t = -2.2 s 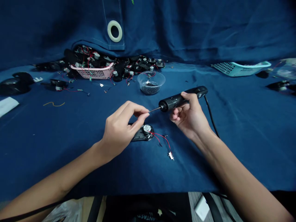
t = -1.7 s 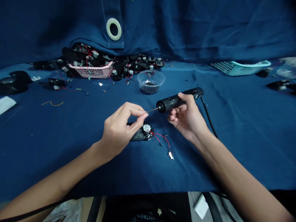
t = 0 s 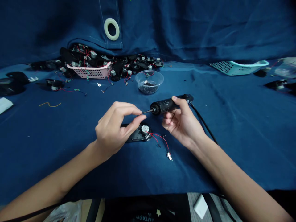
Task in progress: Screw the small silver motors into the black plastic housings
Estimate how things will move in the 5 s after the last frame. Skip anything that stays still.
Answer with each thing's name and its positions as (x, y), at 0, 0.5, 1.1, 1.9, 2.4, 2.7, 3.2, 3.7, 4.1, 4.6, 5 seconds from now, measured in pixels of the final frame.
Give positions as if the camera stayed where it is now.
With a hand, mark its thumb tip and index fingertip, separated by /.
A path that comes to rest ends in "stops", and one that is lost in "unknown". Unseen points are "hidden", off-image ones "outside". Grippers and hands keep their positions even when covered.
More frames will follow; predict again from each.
black corded electric screwdriver: (171, 104) (171, 104) (172, 105) (171, 105) (171, 105) (171, 105) (188, 96) (187, 97) (231, 86) (221, 79) (220, 79)
black plastic housing with silver motor: (136, 134) (136, 134) (136, 134) (136, 134) (136, 134) (136, 134) (142, 137) (159, 135) (159, 134) stops
tiny black screw: (142, 113) (141, 113) (142, 114) (142, 115) (142, 115) (141, 115) (159, 98) (154, 102) (162, 104) (157, 115) (153, 116)
left hand: (143, 114)/(140, 113) (136, 117)/(136, 113) (136, 116)/(140, 117) (136, 116)/(141, 115) (135, 116)/(138, 116) (135, 116)/(139, 116) (138, 131)/(156, 138) (147, 137)/(141, 132) (149, 147)/(152, 127) (145, 135)/(147, 120) (150, 145)/(150, 127)
right hand: (172, 95)/(169, 108) (173, 95)/(171, 108) (172, 97)/(170, 110) (172, 97)/(171, 111) (172, 98)/(170, 110) (171, 98)/(169, 110) (192, 88)/(185, 99) (190, 88)/(185, 102) (237, 76)/(219, 87) (207, 82)/(203, 87) (205, 80)/(201, 86)

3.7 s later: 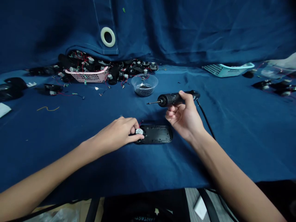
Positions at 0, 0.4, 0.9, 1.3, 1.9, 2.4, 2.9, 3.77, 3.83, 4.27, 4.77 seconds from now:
black corded electric screwdriver: (178, 98) (210, 87) (202, 82) (200, 82) (205, 62) (199, 62) (174, 69) (167, 68) (164, 70) (152, 69) (148, 70)
black plastic housing with silver motor: (154, 134) (153, 134) (151, 133) (151, 133) (152, 134) (151, 134) (151, 134) (150, 134) (150, 134) (148, 136) (148, 136)
tiny black screw: (148, 104) (155, 105) (151, 115) (147, 116) (144, 112) (147, 121) hidden hidden hidden hidden hidden
left hand: (142, 137)/(137, 132) (145, 146)/(147, 127) (141, 134)/(142, 121) (146, 143)/(145, 127) stops
right hand: (180, 90)/(176, 102) (214, 79)/(202, 88) (191, 84)/(188, 88) (188, 83)/(186, 88) (192, 60)/(181, 74) (181, 69)/(171, 81) (151, 92)/(152, 98) (140, 102)/(147, 104) (137, 106)/(144, 106) (129, 117)/(135, 113) (126, 114)/(136, 96)

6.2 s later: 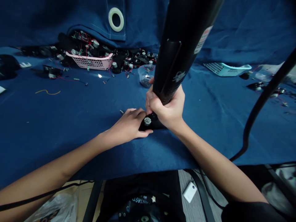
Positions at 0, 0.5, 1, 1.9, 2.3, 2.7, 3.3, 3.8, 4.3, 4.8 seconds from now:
black corded electric screwdriver: hidden hidden (172, 57) (175, 76) (169, 76) (168, 77) (168, 75) stops

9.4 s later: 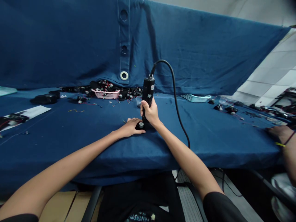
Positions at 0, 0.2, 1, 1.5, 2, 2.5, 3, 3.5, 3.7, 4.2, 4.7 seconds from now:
black corded electric screwdriver: (148, 95) (148, 95) (148, 95) (148, 95) (149, 95) (149, 95) (149, 95) (150, 97) (149, 97) (163, 86) (160, 108)
left hand: (146, 132)/(143, 125) (145, 132)/(143, 125) (146, 132)/(143, 124) (146, 132)/(143, 124) (145, 132)/(143, 124) (145, 132)/(142, 124) (145, 132)/(143, 124) (145, 131)/(145, 122) (145, 132)/(145, 123) (146, 132)/(144, 124) (142, 128)/(144, 117)
right hand: (142, 100)/(145, 101) (141, 100)/(144, 101) (141, 101)/(145, 102) (141, 102)/(145, 102) (142, 101)/(145, 102) (142, 101)/(145, 102) (142, 101)/(145, 101) (139, 119)/(141, 122) (139, 118)/(142, 122) (143, 106)/(144, 110) (152, 109)/(152, 111)

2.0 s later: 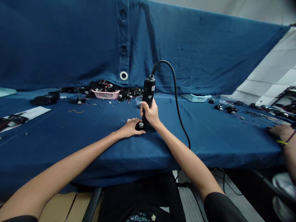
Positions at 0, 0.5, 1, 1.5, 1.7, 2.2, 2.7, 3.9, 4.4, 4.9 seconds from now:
black corded electric screwdriver: (148, 96) (149, 96) (148, 96) (150, 98) (149, 97) (163, 86) (159, 108) (158, 112) stops
black plastic housing with silver motor: (147, 126) (146, 126) (147, 126) (149, 126) (149, 126) (149, 126) (147, 123) (135, 111) stops
left hand: (145, 132)/(143, 124) (145, 132)/(142, 124) (145, 132)/(143, 124) (145, 132)/(144, 122) (145, 132)/(144, 123) (146, 133)/(144, 124) (142, 128)/(144, 117) (131, 110)/(128, 108) (132, 111)/(131, 109) (131, 109)/(132, 109)
right hand: (141, 101)/(145, 102) (141, 101)/(145, 102) (142, 101)/(144, 102) (138, 119)/(141, 123) (139, 119)/(142, 122) (142, 106)/(144, 111) (152, 109)/(151, 111) (138, 114)/(138, 114) (140, 113)/(141, 116) (143, 113)/(140, 112)

